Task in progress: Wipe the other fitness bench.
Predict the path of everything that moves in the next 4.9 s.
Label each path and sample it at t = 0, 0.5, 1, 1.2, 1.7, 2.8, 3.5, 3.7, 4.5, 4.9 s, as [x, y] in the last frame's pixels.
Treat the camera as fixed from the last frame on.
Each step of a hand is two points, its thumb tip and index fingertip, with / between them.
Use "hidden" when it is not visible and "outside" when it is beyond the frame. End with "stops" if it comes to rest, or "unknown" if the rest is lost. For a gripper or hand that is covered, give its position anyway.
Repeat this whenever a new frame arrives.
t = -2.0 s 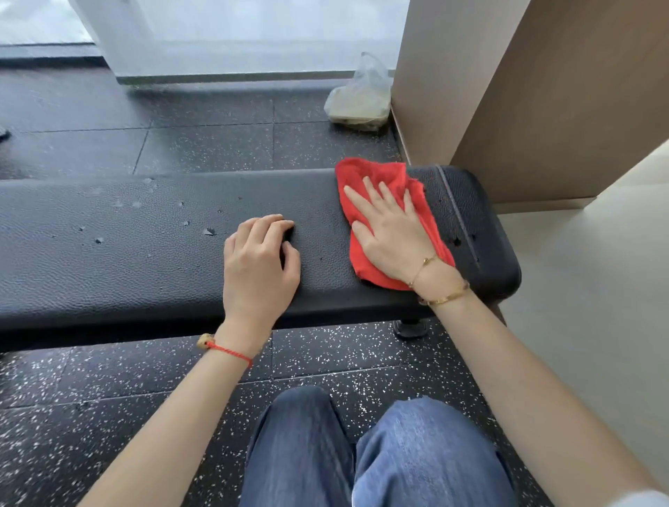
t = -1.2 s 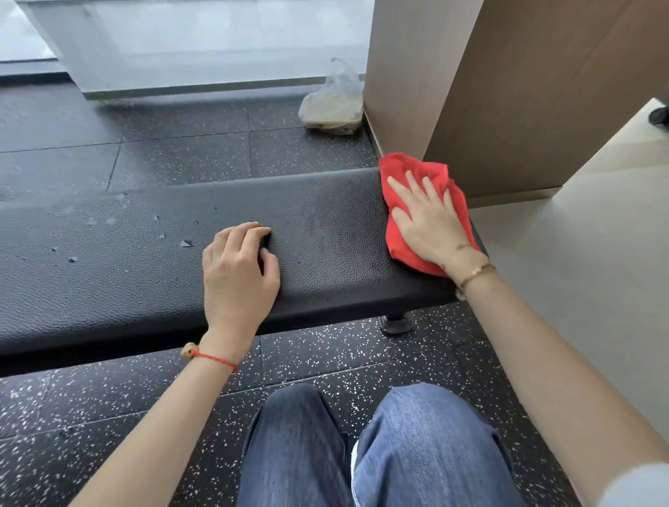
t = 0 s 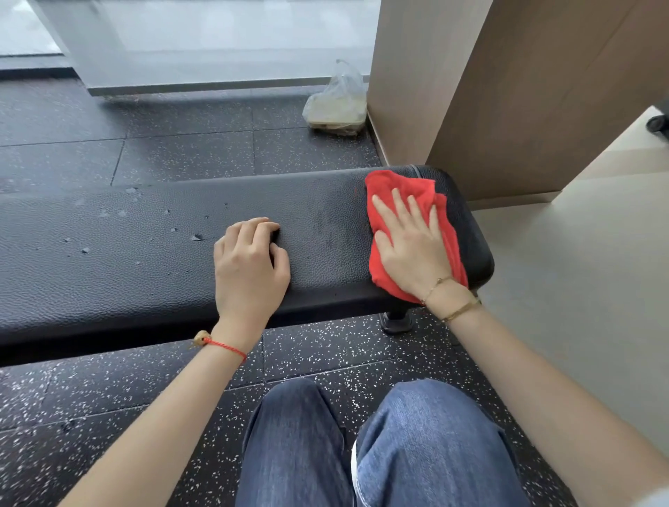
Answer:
red cleaning cloth: [414, 234] [366, 233] [391, 233] [388, 209] [434, 216] [369, 242] [387, 252] [445, 226] [372, 221] [335, 223]
left hand: [271, 247]/[272, 231] [267, 250]/[271, 233] [272, 247]/[273, 229] [287, 246]/[283, 230] [297, 255]/[293, 233] [291, 256]/[294, 235] [289, 255]/[294, 234] [289, 254]/[294, 233] [290, 256]/[295, 236] [227, 266]/[234, 244]
right hand: [380, 231]/[378, 195] [341, 232]/[332, 198] [367, 234]/[355, 201] [357, 208]/[350, 175] [406, 210]/[403, 178] [337, 240]/[334, 203] [366, 253]/[353, 217] [428, 219]/[420, 188] [346, 219]/[334, 186] [310, 221]/[296, 188]

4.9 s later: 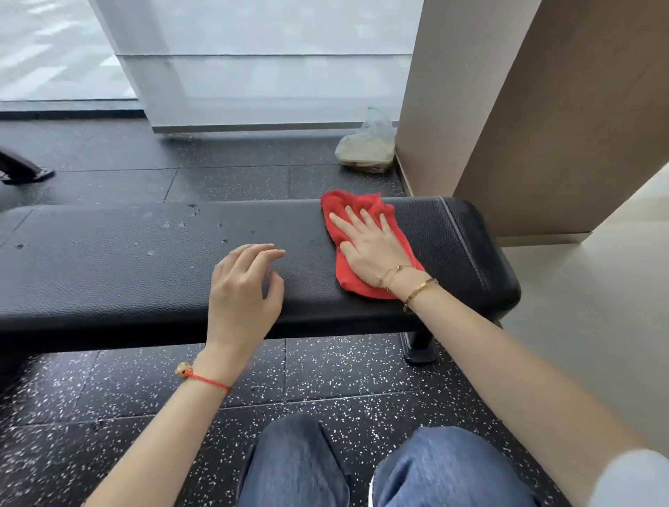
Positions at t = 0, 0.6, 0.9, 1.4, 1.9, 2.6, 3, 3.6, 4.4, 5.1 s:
red cleaning cloth: [367, 244] [324, 233] [290, 250] [255, 244] [262, 236] [259, 265] [326, 230] [317, 230] [323, 276] [414, 257]
left hand: [270, 274]/[277, 255] [183, 265]/[188, 251] [181, 267]/[188, 250] [179, 269]/[185, 247] [180, 269]/[187, 250] [181, 270]/[187, 250] [181, 270]/[186, 251] [181, 270]/[186, 251] [180, 272]/[186, 251] [267, 264]/[270, 247]
right hand: [344, 240]/[333, 211] [297, 231]/[291, 203] [264, 257]/[246, 224] [227, 254]/[213, 222] [232, 239]/[228, 207] [228, 268]/[221, 233] [300, 227]/[302, 197] [288, 228]/[287, 199] [298, 279]/[284, 242] [389, 251]/[387, 220]

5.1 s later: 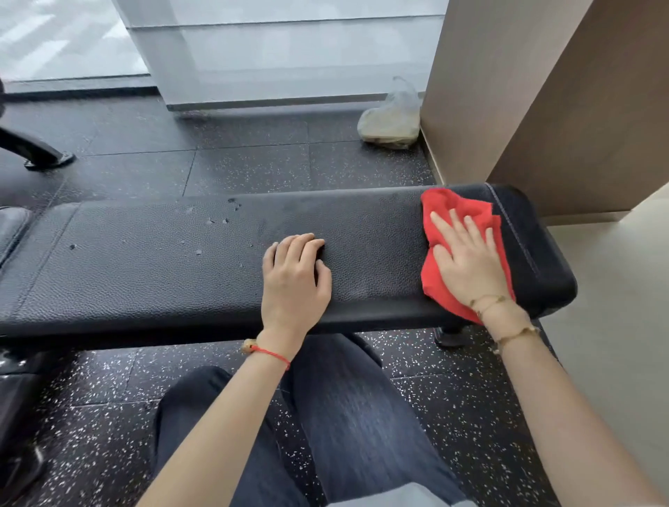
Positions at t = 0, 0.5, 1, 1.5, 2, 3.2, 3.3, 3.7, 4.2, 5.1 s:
red cleaning cloth: [465, 253] [447, 271] [523, 274] [535, 274] [434, 264] [413, 272] [430, 271] [401, 241] [256, 242] [251, 247]
left hand: [317, 263]/[317, 244] [314, 265]/[314, 244] [314, 266]/[314, 245] [315, 266]/[315, 245] [316, 265]/[316, 245] [314, 266]/[315, 245] [314, 265]/[315, 244] [309, 265]/[313, 246] [157, 282]/[160, 262] [125, 282]/[130, 261]
right hand: [438, 247]/[435, 213] [426, 268]/[415, 234] [503, 263]/[502, 230] [510, 264]/[508, 230] [408, 268]/[393, 234] [387, 278]/[374, 243] [405, 278]/[392, 242] [372, 246]/[358, 211] [224, 249]/[208, 218] [227, 244]/[223, 210]

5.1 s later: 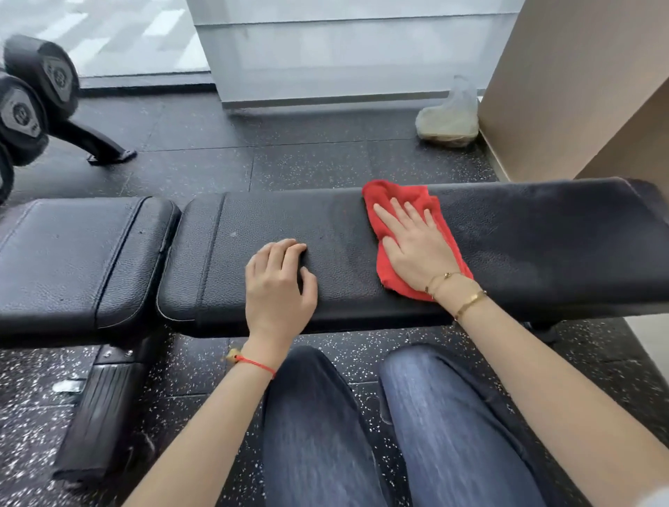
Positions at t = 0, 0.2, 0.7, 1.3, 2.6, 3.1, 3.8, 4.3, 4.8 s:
red cleaning cloth: [412, 239] [376, 228] [409, 217] [361, 231] [407, 269] [372, 265] [348, 242] [264, 248] [276, 214]
left hand: [301, 271]/[298, 251] [300, 271]/[298, 251] [302, 270]/[300, 250] [301, 270]/[301, 249] [302, 270]/[300, 250] [302, 270]/[300, 250] [297, 269]/[301, 250] [204, 281]/[207, 258] [199, 262]/[203, 241]
right hand: [387, 237]/[380, 203] [350, 228]/[342, 196] [381, 217]/[377, 185] [331, 233]/[323, 198] [379, 274]/[366, 234] [342, 269]/[331, 229] [325, 253]/[299, 223] [237, 263]/[210, 232] [245, 216]/[237, 184]

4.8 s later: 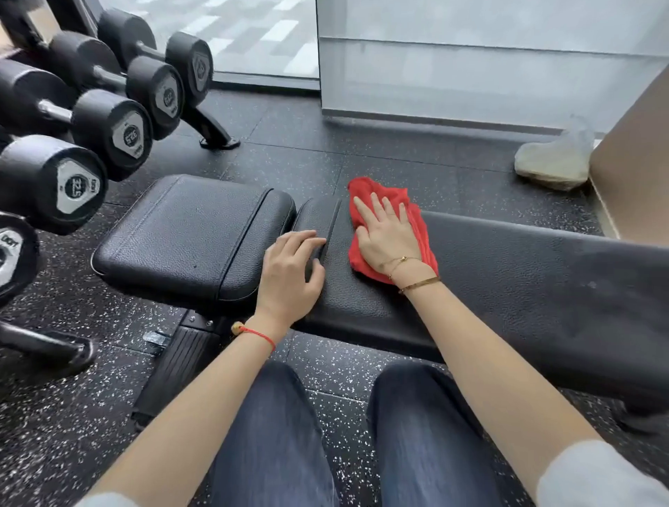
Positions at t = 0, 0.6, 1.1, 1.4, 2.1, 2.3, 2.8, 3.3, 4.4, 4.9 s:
red cleaning cloth: [389, 231] [388, 260] [460, 285] [387, 284] [422, 296] [473, 267] [396, 268] [327, 273] [321, 241] [240, 222]
left hand: [315, 263]/[321, 244] [314, 267]/[320, 245] [315, 265]/[321, 246] [315, 266]/[322, 246] [313, 266]/[323, 245] [315, 265]/[323, 244] [314, 266]/[322, 245] [252, 262]/[257, 244] [231, 273]/[240, 254] [133, 249]/[137, 230]
right hand: [360, 227]/[358, 196] [361, 252]/[364, 217] [430, 275]/[440, 237] [358, 280]/[357, 240] [395, 295]/[386, 254] [445, 257]/[447, 223] [372, 265]/[365, 229] [302, 278]/[285, 244] [303, 229]/[288, 207] [219, 222]/[202, 202]

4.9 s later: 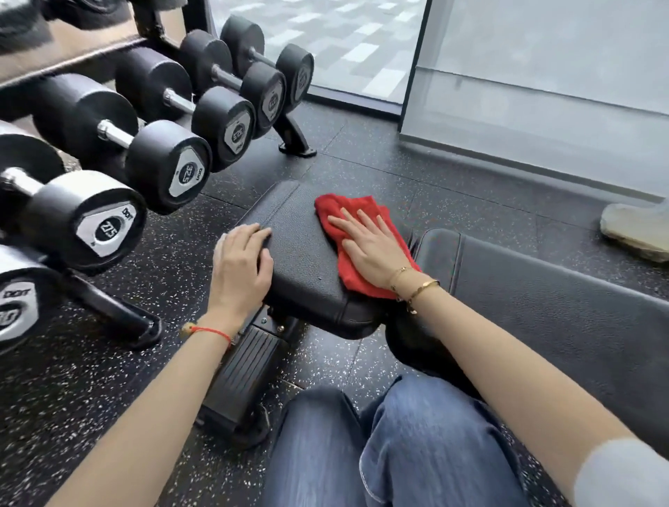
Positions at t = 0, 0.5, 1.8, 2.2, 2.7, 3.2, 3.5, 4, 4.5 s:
red cleaning cloth: [364, 244] [367, 253] [314, 207] [340, 231] [380, 257] [377, 258] [361, 242] [351, 222] [341, 245]
left hand: [263, 252]/[265, 233] [263, 249]/[265, 230] [266, 248]/[259, 228] [265, 259]/[263, 239] [273, 248]/[273, 226] [297, 246]/[300, 234] [294, 245]/[300, 232] [294, 247]/[300, 232] [289, 242]/[286, 222]
right hand: [345, 240]/[330, 217] [350, 255]/[332, 226] [295, 208]/[281, 183] [320, 234]/[305, 206] [364, 260]/[348, 228] [357, 262]/[340, 231] [339, 246]/[324, 215] [332, 219]/[319, 194] [321, 253]/[304, 222]

